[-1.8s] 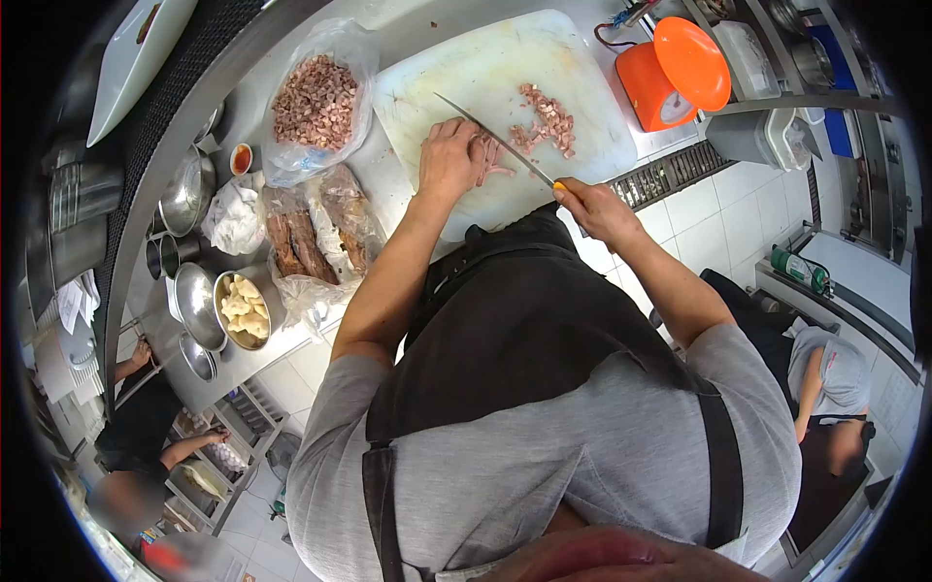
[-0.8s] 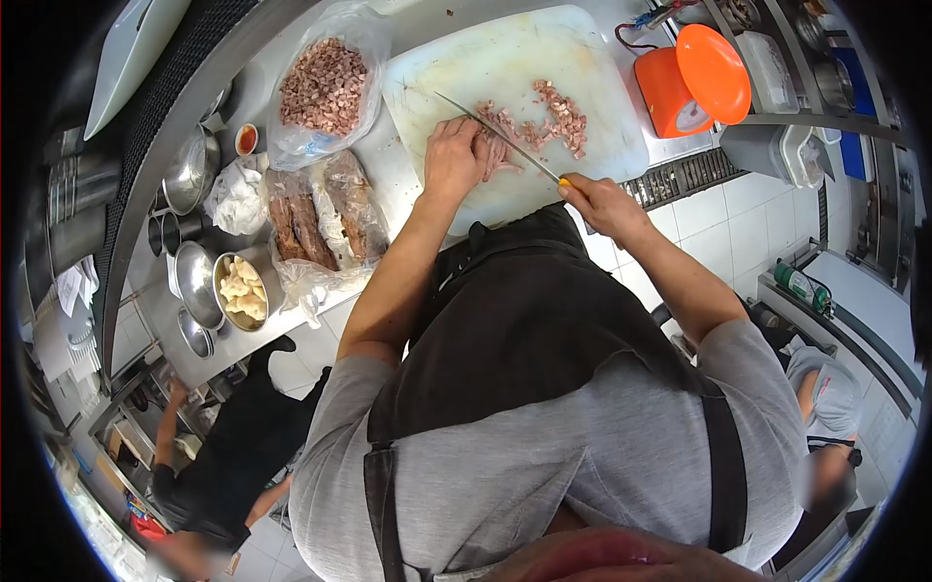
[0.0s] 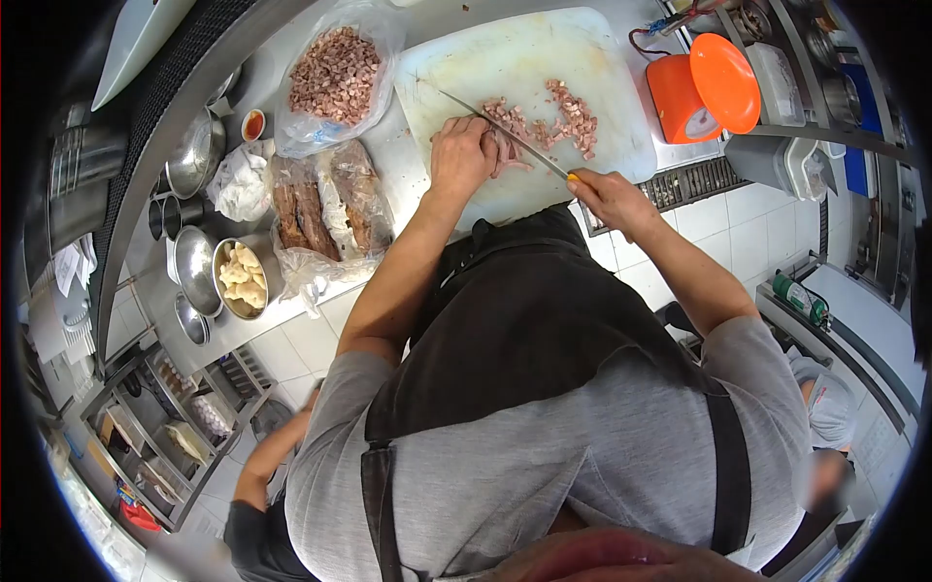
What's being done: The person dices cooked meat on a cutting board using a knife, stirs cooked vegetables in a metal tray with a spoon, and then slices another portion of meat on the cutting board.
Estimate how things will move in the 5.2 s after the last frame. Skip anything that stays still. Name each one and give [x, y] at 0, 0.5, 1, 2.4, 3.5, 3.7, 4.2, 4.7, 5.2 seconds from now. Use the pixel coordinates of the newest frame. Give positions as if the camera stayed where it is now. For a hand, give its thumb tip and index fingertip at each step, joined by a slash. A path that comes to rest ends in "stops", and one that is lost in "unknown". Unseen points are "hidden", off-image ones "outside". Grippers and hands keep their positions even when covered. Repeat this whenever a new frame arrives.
yellow-handled chef's knife: [521, 143] [523, 121] [556, 89] [530, 136] stops
bunch of cooked meat strips: [499, 148] [491, 150] [496, 149] [489, 148] [477, 150] stops
left hand: [486, 138]/[484, 129] [471, 130]/[469, 121] [492, 137]/[479, 122] [501, 145]/[485, 120] [686, 175]/[691, 159] [712, 218]/[716, 206] [673, 202]/[670, 197] [768, 193]/[763, 186] [763, 241]/[760, 236]
right hand: [571, 185]/[575, 189] [560, 163]/[559, 161] [591, 149]/[590, 139] [552, 179]/[555, 166] [692, 304]/[689, 298] [711, 333]/[707, 325] [720, 357]/[716, 352] [748, 365]/[743, 364] [716, 382]/[712, 378]

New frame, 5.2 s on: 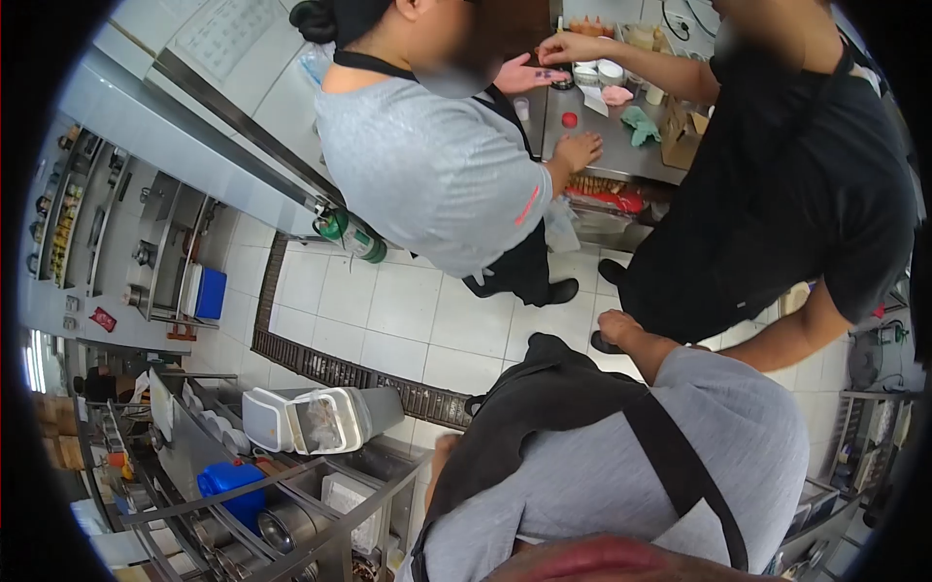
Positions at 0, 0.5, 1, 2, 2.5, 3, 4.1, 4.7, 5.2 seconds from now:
left hand: [458, 434]/[458, 435] [466, 449]/[467, 452] [464, 442]/[462, 442] [525, 479]/[518, 479] [653, 511]/[656, 509] [711, 512]/[711, 510] outside stops
right hand: [608, 330]/[605, 328] [549, 302]/[550, 301] [573, 273]/[568, 275] [538, 303]/[539, 294] [545, 467]/[543, 451] [602, 566]/[593, 558] outside stops

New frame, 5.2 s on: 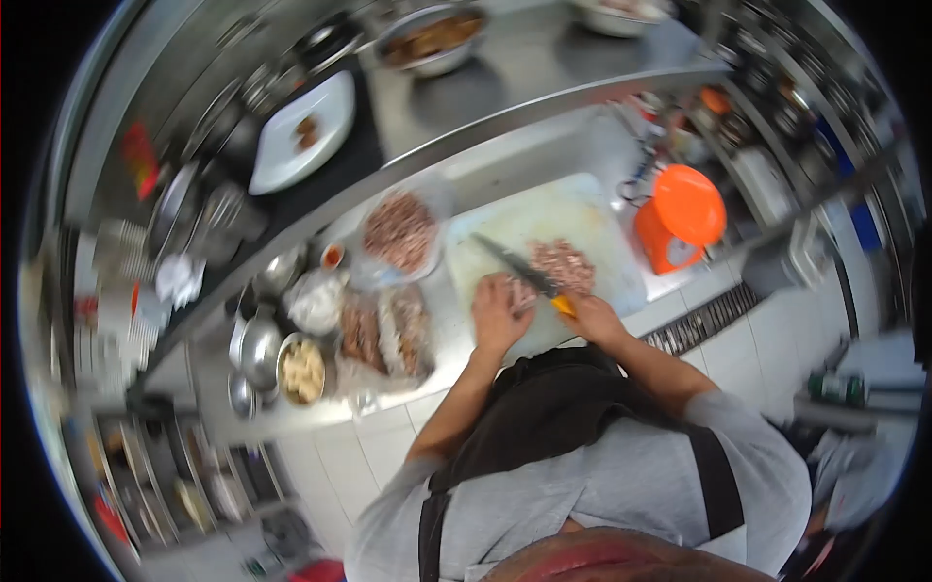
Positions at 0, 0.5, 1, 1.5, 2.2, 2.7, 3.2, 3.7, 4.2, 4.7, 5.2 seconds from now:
left hand: [528, 314]/[505, 282] [561, 285]/[554, 267] [794, 303]/[796, 290] [799, 220]/[798, 210] [688, 77]/[679, 72] [584, 27]/[573, 28] [484, 52]/[474, 58] [467, 80]/[461, 93] [444, 65]/[441, 79] [326, 58]/[317, 67] [305, 24]/[295, 29]
right hand: [560, 316]/[561, 295] [647, 326]/[645, 323] [773, 392]/[771, 396] [788, 335]/[783, 343] [761, 162]/[764, 171] [647, 62]/[653, 65] [543, 22]/[547, 22] [383, 19]/[383, 24] [325, 45]/[324, 51] [329, 47]/[331, 45] [309, 95]/[303, 98]

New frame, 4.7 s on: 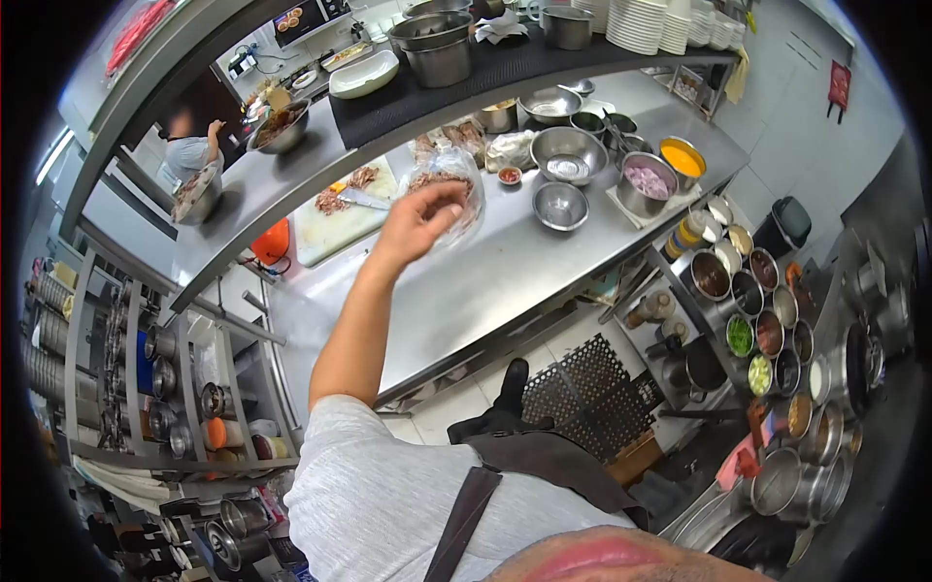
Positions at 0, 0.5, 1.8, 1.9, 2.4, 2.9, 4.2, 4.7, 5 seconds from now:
bite-size piece of fried meat: hidden [365, 57] [363, 87] [358, 90] [353, 88] [345, 60] [518, 178] [520, 172] [515, 163]
left hand: [460, 216]/[465, 195] [347, 88]/[352, 77] [363, 75]/[361, 74] [367, 84]/[363, 82] [354, 73]/[347, 68] [339, 70]/[343, 67] [517, 176]/[514, 174] [514, 171]/[514, 172] [514, 156]/[518, 159]
right hand: [709, 542]/[709, 548] [700, 417]/[709, 410] [658, 318]/[660, 313] [661, 325]/[662, 319] [657, 312]/[658, 307] [662, 331]/[665, 328] [668, 394]/[668, 396] [669, 373]/[670, 371] [669, 362]/[668, 364]

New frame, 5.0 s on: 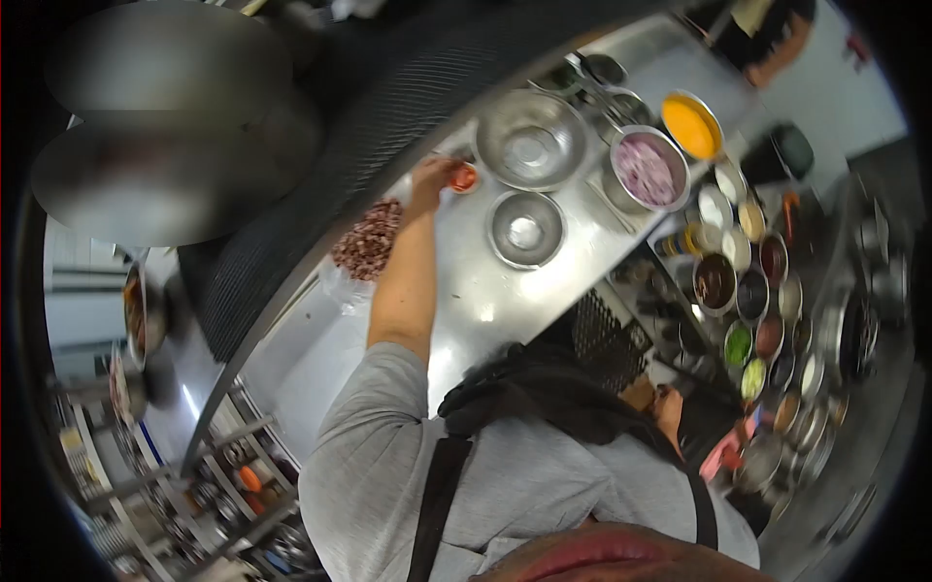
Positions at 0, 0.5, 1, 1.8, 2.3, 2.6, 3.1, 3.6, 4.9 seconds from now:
left hand: [450, 159]/[457, 159] [335, 237]/[334, 227] [265, 522]/[260, 503] outside outside outside outside outside outside
right hand: [658, 388]/[658, 385] [388, 349]/[371, 327] unknown

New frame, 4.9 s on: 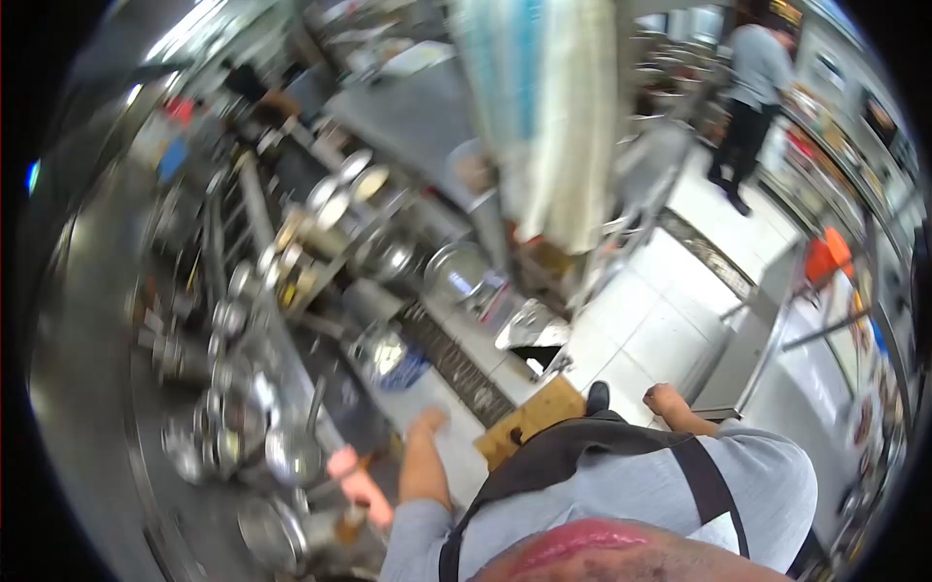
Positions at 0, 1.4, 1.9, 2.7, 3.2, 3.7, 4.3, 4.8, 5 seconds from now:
left hand: [432, 396]/[434, 391] [650, 243]/[650, 243] [708, 178]/[707, 180] [795, 158]/[792, 158] [802, 201]/[796, 199] [840, 241]/[837, 243] [857, 252]/[854, 253] [818, 208]/[817, 211] [828, 218]/[827, 219]
right hand: [646, 396]/[649, 397] [740, 247]/[738, 252] [803, 202]/[802, 206] [824, 230]/[822, 235] [851, 302]/[850, 306] [860, 302]/[858, 306] [887, 309]/[885, 313] [888, 244]/[887, 248] [889, 217]/[888, 220]

